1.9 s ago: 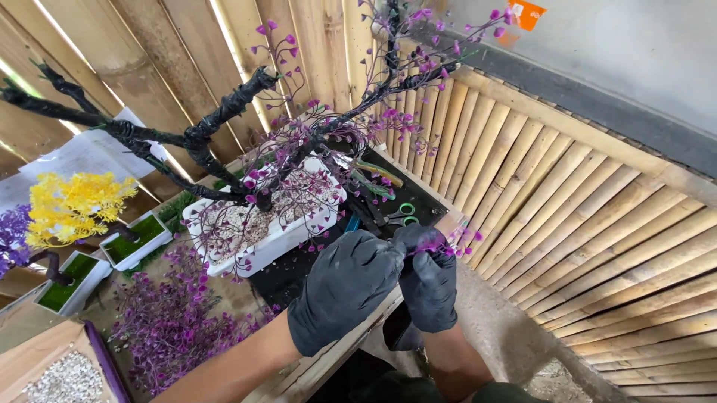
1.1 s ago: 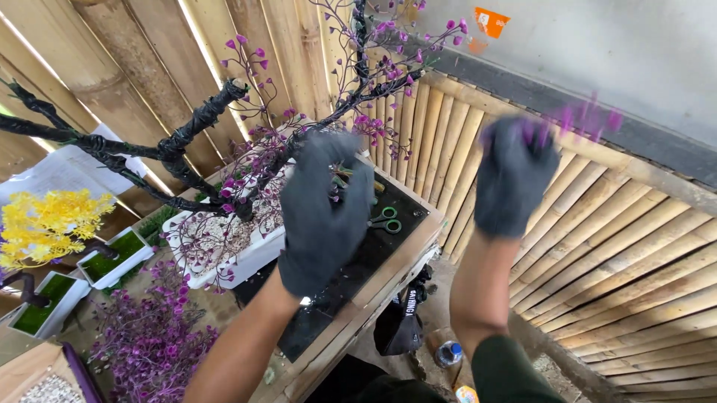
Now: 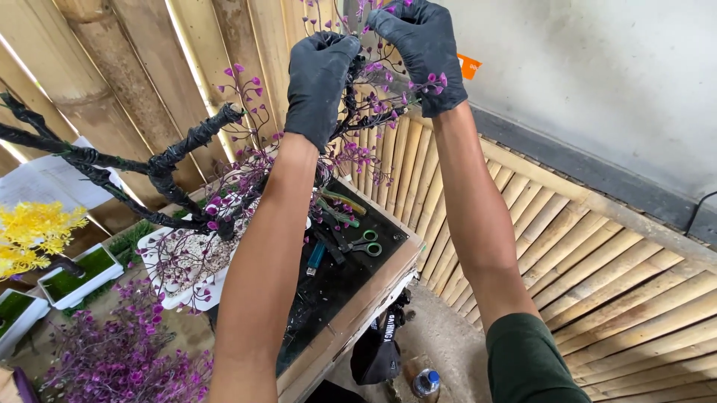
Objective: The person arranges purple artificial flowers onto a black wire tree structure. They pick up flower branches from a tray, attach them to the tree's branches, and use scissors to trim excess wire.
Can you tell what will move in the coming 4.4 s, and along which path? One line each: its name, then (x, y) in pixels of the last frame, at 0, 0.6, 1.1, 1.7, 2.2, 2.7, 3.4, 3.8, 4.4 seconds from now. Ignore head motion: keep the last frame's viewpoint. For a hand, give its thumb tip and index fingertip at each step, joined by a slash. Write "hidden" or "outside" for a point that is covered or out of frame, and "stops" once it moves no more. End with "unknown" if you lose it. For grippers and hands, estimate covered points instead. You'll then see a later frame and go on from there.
purple artificial flower sprig: (387, 7) (383, 15) (390, 16) (406, 14) (408, 21) (385, 23) (416, 21) (415, 24) (414, 34)
left hand: (356, 37)/(353, 41) (358, 40)/(356, 50) (360, 41)/(357, 50) (361, 40)/(354, 60) (360, 42)/(356, 59) (362, 45)/(360, 56) (357, 44)/(356, 57) (357, 46)/(360, 51) (356, 47)/(357, 43)
right hand: (372, 15)/(372, 13) (375, 22)/(378, 3) (368, 29)/(372, 32) (371, 31)/(374, 35) (371, 36)/(373, 49) (375, 39)/(376, 31) (371, 43)/(372, 49) (371, 46)/(373, 39) (380, 54)/(382, 42)

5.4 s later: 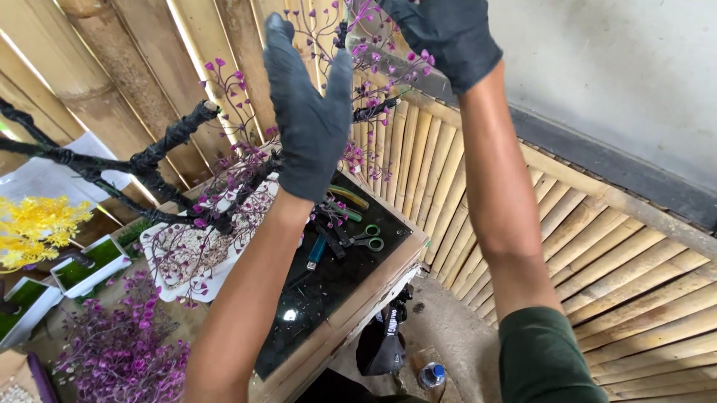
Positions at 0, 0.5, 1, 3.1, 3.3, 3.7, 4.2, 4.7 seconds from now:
purple artificial flower sprig: hidden hidden hidden hidden hidden (199, 357) (226, 306) (210, 336)
left hand: (343, 59)/(273, 25) (308, 178)/(304, 156) (283, 260)/(287, 225) unknown

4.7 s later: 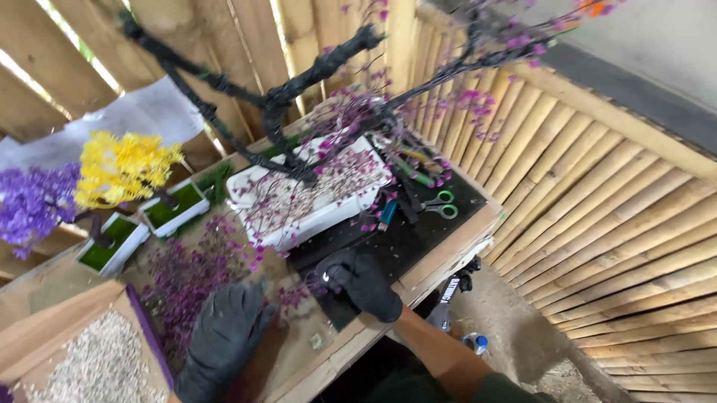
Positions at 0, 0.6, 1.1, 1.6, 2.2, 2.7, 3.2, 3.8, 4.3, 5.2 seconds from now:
purple artificial flower sprig: (300, 291) (309, 292) (356, 299) (390, 248) (418, 255) (613, 147) (570, 60) (583, 55) (562, 53) (569, 39)
left hand: (268, 308)/(258, 287) (272, 312)/(264, 314) (336, 282)/(328, 267) (357, 297)/(357, 292) (375, 287)/(374, 282) (386, 298)/(393, 296) (398, 308)/(405, 308) (401, 311)/(410, 311) (475, 180)/(482, 160) (480, 85)/(471, 31)
right hand: (332, 267)/(321, 269) (346, 270)/(329, 253) (351, 301)/(343, 283) (369, 276)/(364, 280) (398, 277)/(393, 270) (565, 131)/(552, 146) (518, 57)/(520, 51) (533, 50)/(525, 48) (518, 57)/(511, 47) (530, 42)/(523, 28)

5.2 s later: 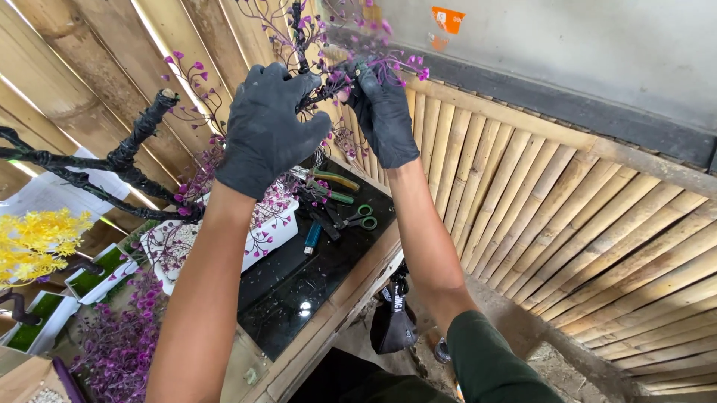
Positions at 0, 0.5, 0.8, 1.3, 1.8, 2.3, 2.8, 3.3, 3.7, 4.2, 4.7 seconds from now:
purple artificial flower sprig: (393, 67) (376, 85) (376, 86) (385, 88) (387, 93) (422, 101) (420, 89) (421, 82) (422, 81) (421, 81) (419, 87)
left hand: (327, 117)/(311, 75) (332, 135)/(313, 80) (325, 117)/(312, 79) (322, 102)/(310, 80) (326, 106)/(315, 81) (320, 96)/(318, 57) (345, 97)/(335, 75) (346, 87)/(346, 65) stops
right hand: (362, 75)/(357, 64) (343, 89)/(335, 88) (341, 91)/(337, 86) (348, 90)/(347, 91) (350, 92)/(346, 91) (382, 90)/(377, 85) (375, 78)/(371, 75) stops

